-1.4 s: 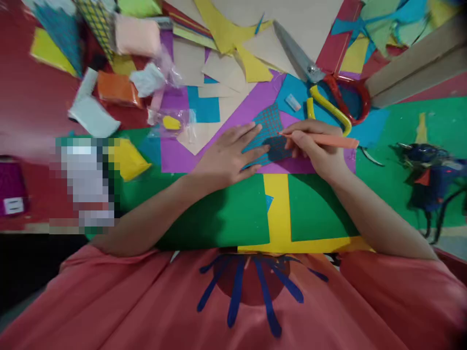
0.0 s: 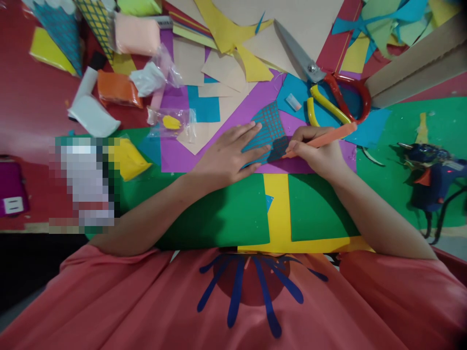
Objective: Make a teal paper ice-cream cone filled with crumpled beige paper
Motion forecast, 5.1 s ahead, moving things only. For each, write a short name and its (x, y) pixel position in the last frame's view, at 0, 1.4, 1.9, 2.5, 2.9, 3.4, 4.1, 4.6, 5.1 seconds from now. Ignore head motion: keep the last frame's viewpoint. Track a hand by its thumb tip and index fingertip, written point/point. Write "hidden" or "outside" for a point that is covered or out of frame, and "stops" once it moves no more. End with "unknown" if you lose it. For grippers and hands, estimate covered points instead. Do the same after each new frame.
orange marker pen: (321, 141) (334, 148) (315, 141) (312, 142) (312, 143) (312, 145) (309, 143) (311, 144) (312, 146)
teal paper cutout with orange grid: (269, 133) (278, 160) (278, 165) (278, 165) (278, 165) (278, 165) (276, 154) stops
left hand: (256, 163)/(268, 148) (262, 175)/(270, 158) (263, 168)/(266, 162) (262, 167)/(265, 162) (262, 167)/(265, 162) (264, 167)/(265, 162) (259, 163)/(266, 152) stops
right hand: (284, 143)/(293, 154) (330, 134)/(305, 127) (282, 132)/(291, 146) (280, 137)/(287, 146) (281, 138)/(289, 149) (281, 141)/(290, 152) (279, 136)/(287, 146) (279, 139)/(288, 151) (280, 144)/(291, 155)

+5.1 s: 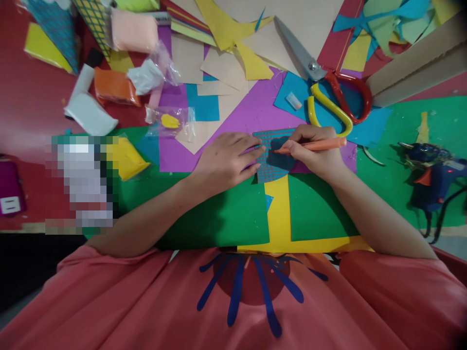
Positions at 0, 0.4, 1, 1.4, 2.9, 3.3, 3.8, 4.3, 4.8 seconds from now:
orange marker pen: (312, 146) (321, 145) (311, 144) (312, 146) (312, 148) (312, 151) (311, 153) (322, 139) (312, 141)
teal paper cutout with orange grid: (276, 154) (277, 150) (278, 143) (277, 135) (277, 135) (277, 135) (277, 135) (275, 160) (275, 161)
left hand: (258, 162)/(265, 152) (258, 163)/(266, 149) (260, 166)/(264, 140) (261, 167)/(265, 141) (260, 163)/(262, 132) (261, 165)/(264, 132) (260, 163)/(264, 131) (262, 176)/(269, 158) (263, 175)/(270, 161)
right hand: (280, 143)/(291, 154) (292, 134)/(294, 149) (279, 138)/(287, 149) (280, 140)/(289, 154) (278, 146)/(287, 157) (279, 151)/(292, 162) (276, 152)/(293, 162) (293, 125)/(290, 135) (282, 133)/(284, 143)

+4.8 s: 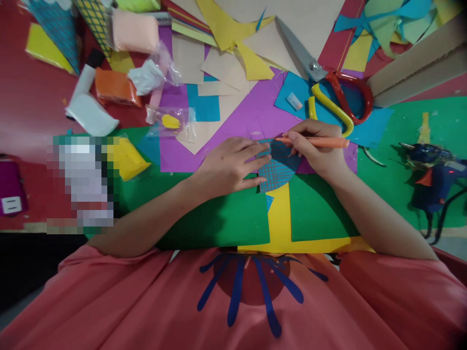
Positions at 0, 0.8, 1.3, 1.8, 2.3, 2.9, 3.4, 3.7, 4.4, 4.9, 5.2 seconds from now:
teal paper cutout with orange grid: (276, 161) (276, 161) (276, 161) (276, 160) (276, 148) (276, 148) (276, 148) (276, 147) (276, 134) stops
left hand: (263, 175)/(270, 161) (264, 175)/(269, 160) (263, 175)/(269, 160) (263, 173)/(269, 159) (260, 166)/(266, 148) (261, 166)/(268, 149) (259, 166)/(268, 148) (259, 165)/(268, 139) (258, 163)/(268, 130) stops
right hand: (283, 134)/(284, 144) (282, 137)/(285, 147) (284, 138)/(286, 150) (289, 132)/(289, 147) (281, 135)/(281, 145) (281, 138)/(284, 150) (282, 142)/(286, 154) (292, 128)/(292, 146) (282, 137)/(283, 149) (280, 137)/(285, 151) (281, 139)/(286, 154)

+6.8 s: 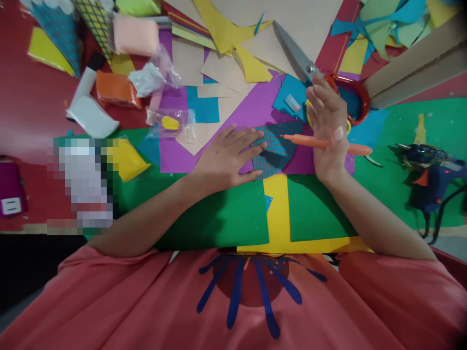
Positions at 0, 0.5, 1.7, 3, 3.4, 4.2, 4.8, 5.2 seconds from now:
orange marker pen: (327, 145) (316, 140) (314, 141) (312, 144) (312, 145) (320, 142) (318, 142) (322, 142)
teal paper cutout with orange grid: (275, 148) (272, 163) (268, 144) stops
left hand: (260, 170)/(264, 148) (258, 175)/(269, 157) (260, 174)/(269, 156) (260, 168)/(268, 148) (259, 168)/(268, 149) unknown
right hand: (337, 124)/(306, 99) (288, 126)/(288, 142) (283, 133)/(283, 146) (283, 134)/(282, 145) (282, 139)/(284, 152) (290, 133)/(287, 147) (292, 133)/(289, 147) (292, 127)/(290, 144)

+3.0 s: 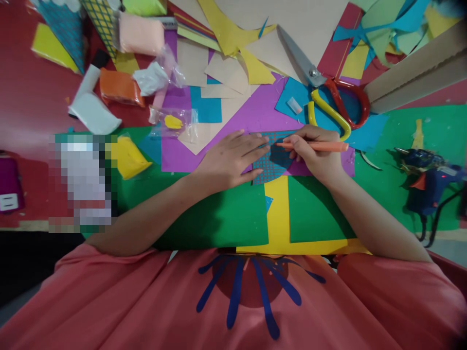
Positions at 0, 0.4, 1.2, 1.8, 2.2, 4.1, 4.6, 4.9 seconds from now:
orange marker pen: (313, 146) (313, 147) (321, 145) (319, 145) (323, 144) (310, 217) (316, 296) (312, 316)
right hand: (285, 136)/(284, 147) (284, 141)/(285, 154) (292, 135)/(289, 148) (294, 135)/(290, 149) (294, 129)/(291, 146) (276, 187)/(264, 179) (241, 311)/(231, 270) (242, 300)/(272, 319)

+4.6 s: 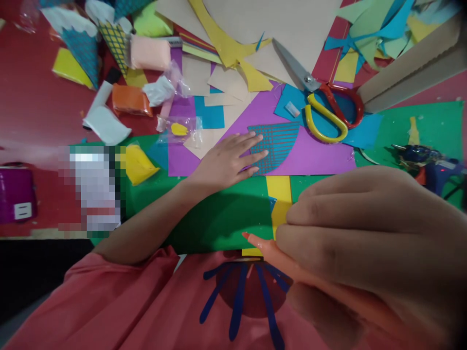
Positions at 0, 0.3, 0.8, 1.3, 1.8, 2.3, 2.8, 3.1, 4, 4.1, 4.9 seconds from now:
orange marker pen: (325, 287) (322, 300) (321, 147) (309, 154) (310, 158) (320, 148) (310, 151) (305, 150) (309, 154) (310, 154) (304, 150)
teal paper cutout with orange grid: (272, 147) (272, 147) (272, 147) (272, 147) (272, 147) (270, 146) (267, 172) (268, 172) (268, 172) (268, 172) (264, 156)
left hand: (255, 168)/(268, 153) (256, 167)/(266, 154) (257, 167)/(266, 154) (258, 169)/(267, 156) (258, 169)/(267, 156) (257, 170)/(267, 156) (263, 184)/(268, 166) (263, 184)/(268, 166) (262, 183)/(268, 166) (262, 183)/(268, 166) (259, 176)/(266, 152)
right hand: (252, 306)/(241, 265) (253, 289)/(283, 307) (292, 137)/(292, 149) (279, 148)/(286, 161) (278, 155)/(288, 166) (290, 141)/(294, 156) (284, 144)/(285, 154) (279, 145)/(282, 151) (280, 152)/(288, 161) (280, 151)/(288, 161) (276, 150)/(276, 151)

